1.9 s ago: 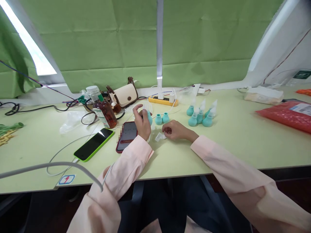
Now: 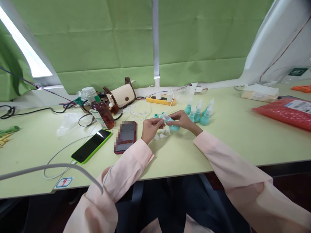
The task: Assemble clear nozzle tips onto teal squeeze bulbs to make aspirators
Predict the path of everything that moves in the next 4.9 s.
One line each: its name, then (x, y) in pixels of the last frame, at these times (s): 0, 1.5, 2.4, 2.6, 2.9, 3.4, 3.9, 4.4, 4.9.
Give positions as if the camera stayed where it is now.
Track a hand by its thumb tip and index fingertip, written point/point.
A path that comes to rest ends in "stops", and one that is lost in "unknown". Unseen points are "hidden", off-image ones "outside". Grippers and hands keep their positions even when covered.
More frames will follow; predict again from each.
left hand: (165, 120)/(166, 121) (162, 122)/(162, 123) (164, 121)/(164, 118) (162, 121)/(164, 120) (162, 120)/(164, 120) (161, 122)/(163, 125) (159, 121)/(161, 124) (159, 121)/(161, 117) (161, 120)/(162, 121)

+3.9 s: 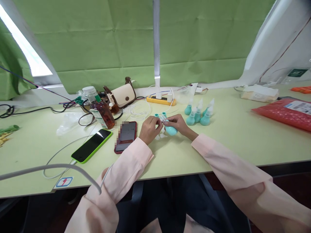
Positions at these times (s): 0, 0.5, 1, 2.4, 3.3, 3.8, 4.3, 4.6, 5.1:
teal squeeze bulb: (171, 130) (172, 129) (172, 129) (168, 126) (173, 121) (172, 121) stops
clear valve connector: (164, 120) (164, 118) (165, 118) (160, 125) (154, 120) (159, 127) hidden hidden hidden
left hand: (160, 121)/(161, 124) (160, 121)/(161, 117) (161, 120)/(163, 121) (159, 120)/(159, 127) (156, 113)/(152, 125) (164, 127)/(159, 126) (159, 128)/(156, 125) (157, 124)/(156, 122) (160, 121)/(159, 118)
right hand: (163, 124)/(162, 125) (164, 121)/(163, 124) (165, 122)/(164, 124) (161, 132)/(163, 130) (168, 117)/(163, 122) (168, 118)/(169, 115) (180, 106)/(181, 102) (187, 109)/(188, 109) (188, 100)/(186, 106)

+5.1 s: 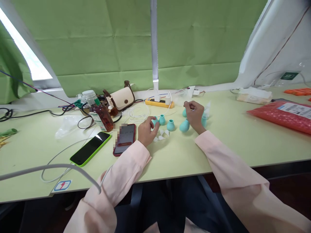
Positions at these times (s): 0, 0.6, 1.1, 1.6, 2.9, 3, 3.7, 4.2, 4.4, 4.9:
teal squeeze bulb: (184, 127) (165, 136) (160, 133) (158, 129) (174, 150) (171, 151) (171, 157) stops
clear valve connector: hidden (170, 130) (166, 130) (162, 126) (167, 138) stops
translucent nozzle tip: (191, 107) (173, 126) (170, 126) (179, 117) (170, 119) stops
left hand: (158, 123)/(157, 121) (171, 137)/(171, 138) (166, 135)/(167, 132) (164, 126)/(165, 127) (165, 144)/(166, 138) (164, 145)/(167, 139) (162, 144)/(165, 139) (163, 144)/(166, 141) stops
right hand: (185, 102)/(183, 108) (169, 115)/(172, 124) (166, 120)/(174, 129) (177, 117)/(180, 121) (168, 141)/(166, 144) (167, 142)/(165, 146) (168, 150)/(169, 147) (166, 149)/(170, 146) (166, 150)/(170, 146) (166, 146)/(170, 147)

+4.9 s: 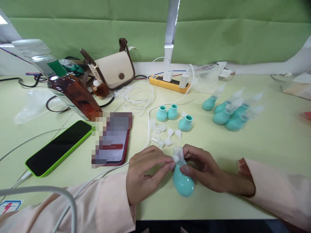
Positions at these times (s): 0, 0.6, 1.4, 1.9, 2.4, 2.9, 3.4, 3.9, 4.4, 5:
teal squeeze bulb: (184, 182) (182, 180) (186, 186) (185, 193) (184, 195) (181, 183) (189, 163) (184, 178) (189, 185) (185, 146)
clear valve connector: (179, 155) (178, 155) (178, 159) (177, 165) (176, 165) (177, 151) (170, 150) (165, 168) (171, 181) (161, 145)
left hand: (173, 166)/(178, 163) (170, 165)/(176, 168) (168, 161)/(173, 162) (168, 178)/(170, 176) (169, 169)/(168, 174) (164, 153)/(164, 158) (159, 145)/(164, 143) (172, 170)/(164, 174) (168, 167)/(163, 190) (162, 150)/(165, 143)
right hand: (180, 168)/(184, 168) (179, 170)/(185, 168) (177, 172)/(187, 169) (179, 178)/(187, 174) (177, 180)/(184, 174) (180, 159)/(182, 163) (176, 156)/(180, 147) (174, 179)/(172, 170) (183, 192)/(185, 183) (185, 145)/(182, 137)

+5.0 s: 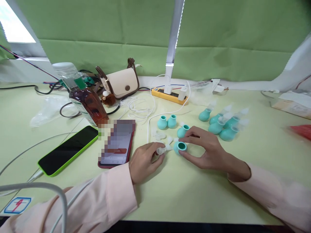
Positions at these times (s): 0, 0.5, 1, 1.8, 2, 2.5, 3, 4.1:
teal squeeze bulb: (180, 148) (202, 137) (199, 131) stops
teal squeeze bulb: (215, 128) (215, 128) (215, 128) (184, 150) (164, 175) (167, 174) (158, 168) (163, 171)
clear valve connector: (222, 121) hidden hidden (203, 154) (177, 179) (178, 172) (171, 180) (174, 166)
translucent nozzle tip: (227, 116) hidden hidden (226, 158) (194, 184) (191, 156) (177, 132) (170, 131)
left hand: (163, 155)/(165, 149) (159, 154)/(168, 150) (158, 154)/(167, 151) (176, 188)/(174, 153) (180, 195)/(180, 158) (176, 178)/(177, 168) (173, 188)/(177, 171) (175, 177)/(172, 159)
right hand: (183, 150)/(180, 143) (204, 137)/(209, 138) (213, 121)/(214, 112) (215, 166)/(211, 156) (192, 192)/(186, 185) (185, 150)/(185, 161) (184, 141)/(177, 138) (177, 173)/(172, 165)

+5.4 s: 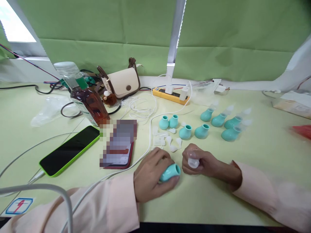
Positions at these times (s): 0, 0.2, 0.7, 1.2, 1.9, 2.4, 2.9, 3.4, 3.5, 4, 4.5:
teal squeeze bulb: (170, 173) (164, 155) (172, 155) stops
clear valve connector: (193, 162) (192, 161) (185, 165) (184, 168) (180, 165) (181, 166) (182, 169) (181, 173) (181, 173) (184, 174) (184, 172)
left hand: (178, 178)/(177, 169) (169, 159)/(172, 150) (176, 172)/(181, 163) (175, 171)/(184, 166) (176, 168)/(181, 161) (173, 171)/(180, 169) (176, 170)/(179, 170) (176, 174)/(178, 178) (176, 174)/(178, 178) (183, 184)/(182, 179) (176, 175)/(178, 176)
right hand: (187, 155)/(200, 164) (184, 166)/(191, 172) (177, 181)/(183, 174) (174, 184)/(181, 181) (178, 173)/(183, 170) (176, 173)/(183, 174) (178, 175)/(188, 178) (177, 179)/(189, 181) (177, 179)/(189, 181) (181, 181)/(191, 184) (181, 177)/(192, 180)

